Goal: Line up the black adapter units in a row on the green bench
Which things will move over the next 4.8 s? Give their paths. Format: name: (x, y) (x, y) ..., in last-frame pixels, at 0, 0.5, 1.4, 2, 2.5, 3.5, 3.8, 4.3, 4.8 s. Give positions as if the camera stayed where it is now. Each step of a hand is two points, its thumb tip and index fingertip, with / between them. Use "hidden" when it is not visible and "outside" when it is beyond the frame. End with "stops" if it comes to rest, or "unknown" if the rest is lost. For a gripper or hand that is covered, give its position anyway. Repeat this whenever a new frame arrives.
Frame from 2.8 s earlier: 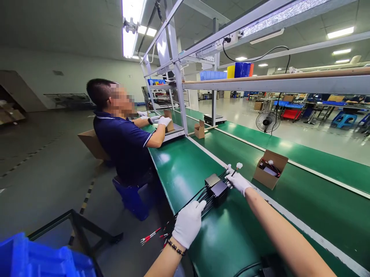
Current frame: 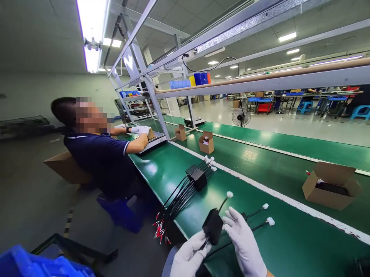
black adapter unit with cables: (213, 226) (207, 228) (211, 242) (210, 237) (222, 241) (206, 223) (203, 225) (197, 226) (192, 232)
left hand: (205, 247)/(207, 240) (206, 256)/(208, 240) (209, 267)/(213, 257) (215, 265)/(219, 245) (215, 247)/(222, 230) (202, 243)/(203, 225) (199, 244)/(201, 226) (188, 249)/(188, 221) (182, 252)/(185, 216)
right hand: (226, 224)/(228, 209) (205, 229)/(210, 209) (207, 226)/(210, 228) (215, 218)/(216, 207) (230, 195)/(223, 194) (212, 203)/(206, 205) (208, 205)/(203, 208) (204, 208)/(202, 208) (200, 214)/(199, 211)

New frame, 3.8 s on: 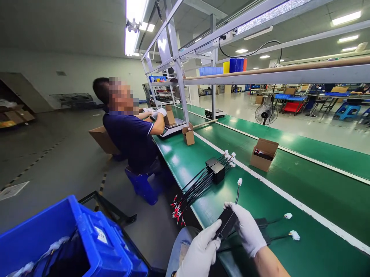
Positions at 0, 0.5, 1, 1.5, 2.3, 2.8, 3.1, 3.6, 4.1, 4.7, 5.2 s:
black adapter unit with cables: (226, 222) (221, 223) (218, 227) (226, 196) (224, 184) stops
black adapter unit with cables: (261, 223) (261, 223) (261, 223) (261, 223) (261, 223) (261, 223) (257, 222) (238, 214) (237, 227) (227, 222) (225, 221)
left hand: (220, 240)/(220, 222) (210, 242)/(209, 214) (205, 245)/(208, 209) (195, 220)/(200, 220) (194, 202)/(197, 199) (231, 235)/(232, 227) (250, 229)/(253, 223) (238, 231)/(241, 217) (236, 259)/(244, 231) (221, 247)/(228, 230) (222, 242)/(223, 243)
right hand: (232, 204)/(225, 204) (228, 205)/(225, 204) (222, 210)/(219, 206) (233, 182)/(233, 183) (228, 172)/(229, 173) (257, 189)/(256, 190) (265, 208)/(261, 208) (241, 210)/(247, 199) (246, 191)/(249, 180) (238, 209)/(233, 220) (223, 231)/(228, 204)

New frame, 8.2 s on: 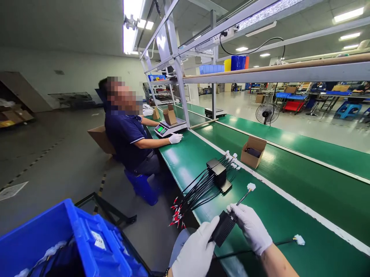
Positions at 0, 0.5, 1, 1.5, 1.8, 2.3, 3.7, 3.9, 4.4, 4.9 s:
black adapter unit with cables: (223, 228) (233, 191) (225, 182) stops
black adapter unit with cables: (266, 247) (266, 247) (266, 247) (266, 247) (266, 247) (261, 249) (235, 249) (235, 250) (236, 258) (234, 255)
left hand: (210, 244)/(219, 218) (199, 220)/(203, 223) (197, 202)/(200, 206) (196, 202)/(199, 205) (197, 204)/(197, 201) (261, 253)/(258, 263) (219, 264)/(224, 237) (220, 263)/(218, 229) outside/(245, 271) outside/(241, 271)
right hand: (231, 204)/(229, 216) (237, 178)/(242, 187) (230, 175)/(231, 179) (230, 176)/(231, 179) (235, 169)/(237, 176) (276, 212)/(270, 219) (258, 230)/(243, 225) (259, 232)/(246, 225) (253, 231)/(242, 223) (244, 243)/(238, 233)

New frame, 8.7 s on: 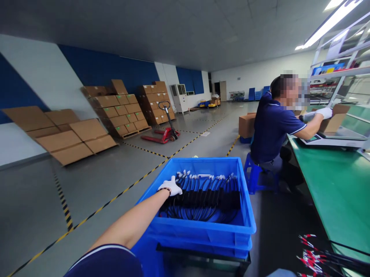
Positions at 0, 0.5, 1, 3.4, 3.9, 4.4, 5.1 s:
bunch of black adapter units: (172, 200) (174, 154) hidden hidden hidden hidden hidden
left hand: (179, 185)/(174, 180) (181, 156)/(168, 134) unknown

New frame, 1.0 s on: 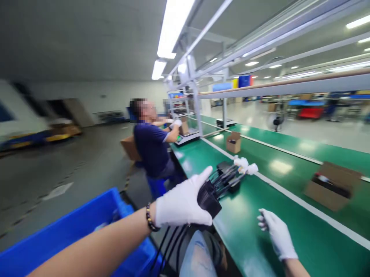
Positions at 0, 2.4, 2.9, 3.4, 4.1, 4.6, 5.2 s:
bunch of black adapter units: (209, 200) hidden hidden (276, 256) stops
black adapter unit with cables: hidden hidden hidden (285, 256) (277, 250) (264, 231) (263, 223)

